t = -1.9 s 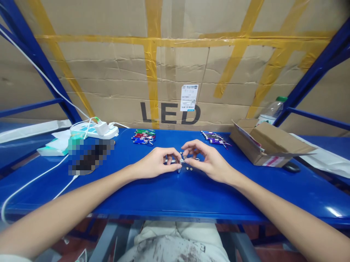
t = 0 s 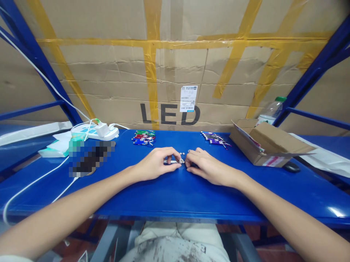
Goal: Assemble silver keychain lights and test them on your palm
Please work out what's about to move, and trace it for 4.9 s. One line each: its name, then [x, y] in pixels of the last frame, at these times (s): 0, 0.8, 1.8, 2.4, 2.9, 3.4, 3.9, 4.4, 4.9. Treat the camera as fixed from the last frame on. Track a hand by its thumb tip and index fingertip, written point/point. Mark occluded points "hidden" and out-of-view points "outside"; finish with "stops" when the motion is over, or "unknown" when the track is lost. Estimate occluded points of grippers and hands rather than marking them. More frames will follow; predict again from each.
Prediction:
button cell battery: hidden hidden [185, 164] [187, 154] [182, 159] [183, 161] hidden hidden hidden
right hand: [188, 168]/[189, 170] [187, 169]/[187, 172] [190, 169]/[187, 170] [190, 156]/[187, 154] [187, 161]/[182, 158] [185, 163]/[182, 158] [193, 158]/[191, 159] [194, 166]/[193, 168] [191, 168]/[192, 167]

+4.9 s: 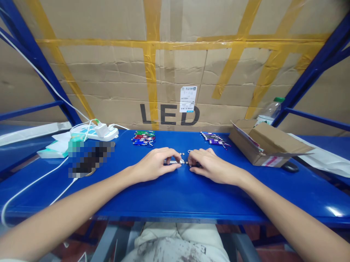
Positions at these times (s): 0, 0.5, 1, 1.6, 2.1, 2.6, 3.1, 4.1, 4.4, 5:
right hand: [191, 168]/[192, 168] [191, 163]/[191, 168] [189, 163]/[193, 168] [191, 169]/[190, 171] [189, 162]/[190, 165] [188, 160]/[186, 161] [187, 161]/[186, 159] [188, 159]/[186, 158] [195, 154]/[196, 156] [191, 155]/[188, 156]

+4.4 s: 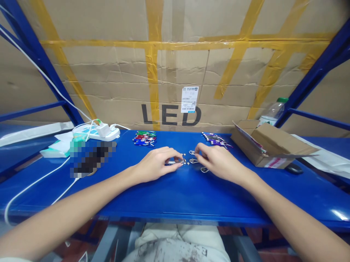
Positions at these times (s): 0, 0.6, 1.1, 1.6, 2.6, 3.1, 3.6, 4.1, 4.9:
silver keychain light barrel: [183, 163] [182, 163] [182, 162] [182, 159] [181, 160] [181, 157] [181, 158] [182, 157] [180, 155]
left hand: [181, 164]/[182, 161] [180, 165]/[183, 162] [181, 165]/[183, 163] [181, 162]/[183, 158] [181, 162]/[181, 159] [180, 158]/[181, 156] stops
right hand: [196, 155]/[197, 157] [192, 156]/[189, 157] [190, 161]/[186, 160] [190, 158]/[187, 156] [185, 160]/[191, 156] [186, 157]/[189, 156] [188, 156]/[188, 160] [185, 155]/[190, 160] [187, 157]/[188, 155]

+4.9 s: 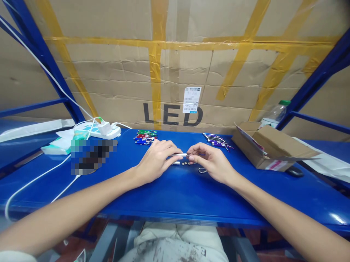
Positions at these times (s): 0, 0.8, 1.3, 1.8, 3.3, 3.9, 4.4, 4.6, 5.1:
silver keychain light barrel: [181, 155] [182, 160] [183, 159] [178, 157] [177, 161] stops
left hand: [181, 156]/[182, 155] [182, 160]/[182, 157] [179, 158]/[181, 158] [182, 159]/[182, 156] [183, 163]/[182, 160] [182, 161]/[182, 159] [182, 163]/[182, 160] [181, 162]/[182, 160] [181, 161]/[178, 161]
right hand: [189, 157]/[189, 155] [186, 160]/[190, 162] [185, 160]/[189, 162] [186, 154]/[190, 160] [195, 157]/[196, 161] [191, 161]/[184, 156] [189, 161]/[184, 164] [188, 160]/[181, 162] [187, 158]/[181, 161]

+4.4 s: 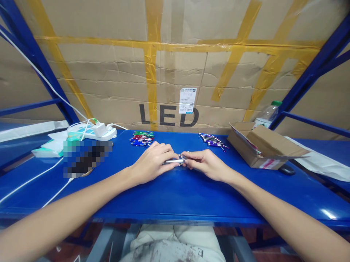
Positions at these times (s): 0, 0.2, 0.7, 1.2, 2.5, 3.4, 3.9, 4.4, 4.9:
silver keychain light barrel: [173, 162] [173, 161] [172, 162] [172, 163] [171, 165] [173, 175] stops
silver keychain light barrel: hidden hidden hidden hidden hidden [170, 162] [176, 159] [179, 162] [179, 164]
small silver end cap: [182, 161] [182, 161] [181, 159] [181, 158] [180, 164] [182, 178] stops
silver carabiner clip: [183, 157] [183, 156] [182, 155] [182, 155] [185, 165] [189, 181] stops
left hand: [178, 163]/[178, 161] [177, 163]/[178, 160] [177, 162]/[175, 162] [177, 161]/[171, 164] [177, 166]/[174, 166] [172, 164]/[171, 162] [176, 162]/[178, 159] [179, 166]/[179, 164] [180, 167]/[181, 163]
right hand: [184, 162]/[180, 165] [184, 161]/[178, 162] [183, 159]/[177, 162] [182, 159]/[175, 158] [184, 162]/[185, 169] [182, 167]/[178, 167] [185, 159]/[185, 162] [182, 161]/[180, 159] [181, 162]/[178, 161]

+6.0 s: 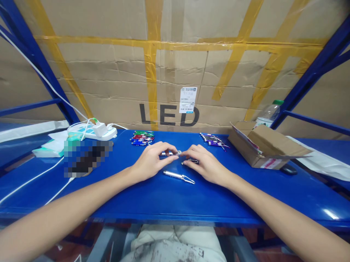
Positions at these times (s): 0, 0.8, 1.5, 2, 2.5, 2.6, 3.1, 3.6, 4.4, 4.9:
silver keychain light barrel: [178, 154] [179, 160] [180, 163] [180, 162] [178, 156] [178, 156] [179, 159] stops
left hand: [177, 156]/[177, 154] [178, 163]/[178, 160] [178, 165]/[179, 163] [178, 164]/[180, 161] [176, 159]/[177, 156] [176, 159]/[177, 156] [177, 162]/[178, 159] [178, 165]/[179, 163] [178, 163]/[179, 160] [178, 163]/[179, 160]
right hand: [184, 162]/[180, 158] [186, 155]/[187, 157] [182, 163]/[185, 163] [182, 162]/[185, 162] [186, 163]/[183, 161] [186, 164]/[184, 164] [186, 156]/[186, 157] [183, 162]/[184, 163] [190, 154]/[190, 157] [189, 161]/[190, 163]

